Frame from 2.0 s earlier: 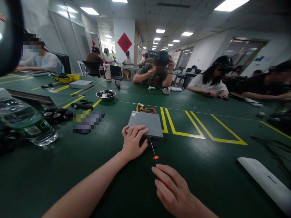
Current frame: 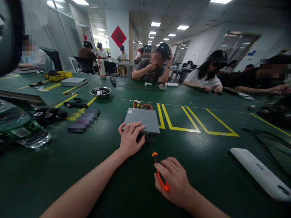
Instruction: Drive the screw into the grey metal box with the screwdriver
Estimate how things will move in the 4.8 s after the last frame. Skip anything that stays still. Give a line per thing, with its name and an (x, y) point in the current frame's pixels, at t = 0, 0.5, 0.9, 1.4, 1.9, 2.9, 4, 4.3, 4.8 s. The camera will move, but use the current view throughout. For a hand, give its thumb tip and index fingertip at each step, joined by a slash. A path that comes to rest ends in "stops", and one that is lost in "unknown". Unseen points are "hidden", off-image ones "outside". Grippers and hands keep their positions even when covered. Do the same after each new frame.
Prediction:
orange and black screwdriver: (156, 160) (156, 161) (157, 161) (157, 160) (157, 160) (170, 162) stops
right hand: (158, 173)/(154, 166) (157, 174)/(152, 167) (158, 174)/(153, 167) (158, 173)/(153, 166) (157, 173)/(154, 168) (169, 171)/(167, 170) (165, 175)/(163, 171) (166, 174)/(162, 169) (168, 173)/(164, 167)

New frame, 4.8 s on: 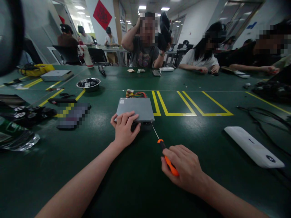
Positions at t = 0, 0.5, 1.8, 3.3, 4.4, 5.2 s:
orange and black screwdriver: (163, 147) (163, 146) (165, 147) (161, 147) (144, 161) (152, 166)
right hand: (164, 159)/(160, 154) (165, 158)/(162, 151) (175, 152)/(170, 148) (163, 159)/(165, 151) (162, 161)/(154, 155) (152, 175)/(150, 169)

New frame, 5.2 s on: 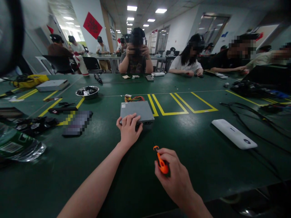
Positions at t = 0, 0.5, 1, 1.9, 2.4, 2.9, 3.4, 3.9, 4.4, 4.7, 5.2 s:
orange and black screwdriver: (158, 154) (155, 142) (155, 142) (151, 142) (152, 143) (153, 142) (153, 142) (153, 142) (152, 143) (153, 143) (155, 138)
right hand: (159, 163)/(157, 157) (157, 151)/(155, 143) (157, 150)/(155, 144) (151, 157)/(148, 153) (154, 157)/(150, 155) (156, 155)/(153, 155) (155, 155)/(153, 153) (156, 154)/(152, 151) (154, 159)/(151, 156) (154, 160)/(152, 155) (156, 150)/(154, 143)

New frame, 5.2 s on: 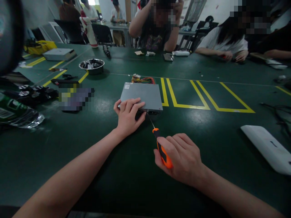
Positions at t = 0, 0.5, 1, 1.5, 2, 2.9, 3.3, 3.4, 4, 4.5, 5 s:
orange and black screwdriver: (158, 136) (155, 137) (155, 138) (155, 138) (155, 138) (153, 140) (154, 139) (155, 139) (152, 139) (156, 139) (155, 139)
right hand: (155, 151)/(154, 142) (151, 152)/(150, 144) (153, 154)/(149, 146) (152, 154)/(150, 144) (153, 152)/(149, 145) (150, 157)/(147, 147) (150, 153)/(149, 145) (152, 152)/(151, 147) (151, 157)/(149, 154) (154, 154)/(151, 147) (150, 156)/(150, 145)

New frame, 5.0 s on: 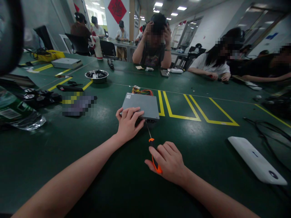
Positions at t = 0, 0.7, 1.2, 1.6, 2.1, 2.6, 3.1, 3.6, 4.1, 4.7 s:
orange and black screwdriver: (152, 145) (151, 145) (163, 146) (162, 145) (162, 145) (156, 146) (156, 144) (158, 143) stops
right hand: (147, 160)/(148, 150) (152, 156)/(146, 151) (161, 155)/(160, 153) (160, 155)/(159, 153) (157, 156)/(159, 150) (151, 163)/(152, 153) (154, 163)/(151, 160) (157, 160)/(155, 160) (157, 157)/(155, 159) (156, 159)/(154, 160)

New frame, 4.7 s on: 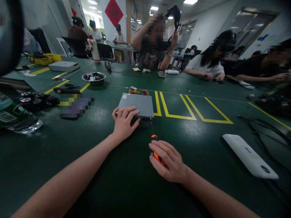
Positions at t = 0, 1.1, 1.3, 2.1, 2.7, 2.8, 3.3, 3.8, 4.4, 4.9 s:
orange and black screwdriver: (155, 142) (154, 143) (156, 143) (155, 144) (155, 144) (154, 144) (154, 144) (155, 144) (148, 144) (157, 144)
right hand: (152, 158)/(149, 159) (151, 159)/(149, 159) (155, 157)/(152, 155) (153, 155)/(151, 151) (152, 156)/(150, 152) (149, 157)/(150, 149) (150, 159)/(149, 151) (154, 155)/(150, 152) (149, 154)/(145, 152) (156, 153)/(154, 152)

